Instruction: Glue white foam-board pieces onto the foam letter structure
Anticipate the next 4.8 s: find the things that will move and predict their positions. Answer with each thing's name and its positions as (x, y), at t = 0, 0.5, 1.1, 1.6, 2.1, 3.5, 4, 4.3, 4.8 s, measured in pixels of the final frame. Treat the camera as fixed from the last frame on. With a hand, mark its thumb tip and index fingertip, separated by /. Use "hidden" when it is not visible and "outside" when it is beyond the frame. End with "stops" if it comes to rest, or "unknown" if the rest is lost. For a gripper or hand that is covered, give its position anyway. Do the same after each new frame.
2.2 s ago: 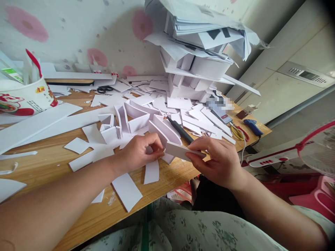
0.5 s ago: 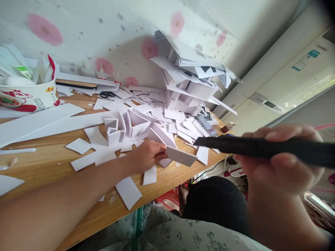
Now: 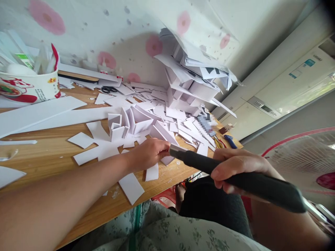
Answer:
white foam-board strip: (178, 149) (179, 152) (178, 150) (177, 151) (183, 154) (180, 164) stops
black utility knife: (238, 177) (232, 158) (215, 154) (212, 163) hidden (198, 164) (197, 159) (224, 165) (191, 192)
left hand: (170, 153)/(166, 157) (170, 152)/(164, 156) (170, 152)/(165, 157) (169, 152)/(165, 157) (169, 153)/(166, 156) (173, 170)/(166, 158) (172, 160)/(161, 164) (173, 159)/(162, 163) (169, 160)/(160, 164)
right hand: (227, 195)/(215, 178) (200, 167)/(201, 157) (188, 163)/(190, 155) (183, 170)/(186, 162) unknown

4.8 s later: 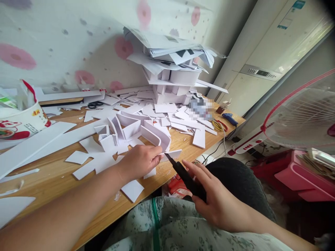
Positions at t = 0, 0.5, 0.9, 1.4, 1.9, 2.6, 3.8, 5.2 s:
white foam-board strip: (172, 155) (171, 154) (171, 153) (172, 154) (171, 154) (171, 154) (172, 155) (181, 154)
black utility knife: (187, 178) (184, 179) (184, 178) (184, 177) (184, 178) (183, 178) (179, 182) (202, 171)
right hand: (197, 196)/(182, 162) (190, 195)/(175, 162) (186, 193)/(175, 163) (187, 191)/(176, 160) (187, 192)/(175, 160) (187, 191)/(174, 161) (185, 196)/(170, 166) (209, 179)/(189, 158)

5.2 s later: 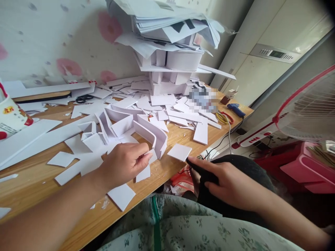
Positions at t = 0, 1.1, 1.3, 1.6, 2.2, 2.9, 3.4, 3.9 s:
white foam-board strip: (180, 152) (162, 139) (162, 142) (160, 143) (160, 145) (158, 148) (155, 150) (154, 152)
black utility knife: (203, 172) (170, 125) stops
left hand: (149, 152)/(140, 162) (145, 148)/(158, 142) (145, 147)/(158, 141) (154, 152)/(156, 142) (152, 148)/(157, 143) (150, 148)/(157, 145) stops
right hand: (211, 182)/(189, 158) (170, 136)/(170, 137) (170, 137)/(164, 133) (166, 138)/(157, 136) (165, 139)/(156, 142) (163, 141)/(156, 147) (160, 147)/(152, 145) (156, 148)/(161, 152)

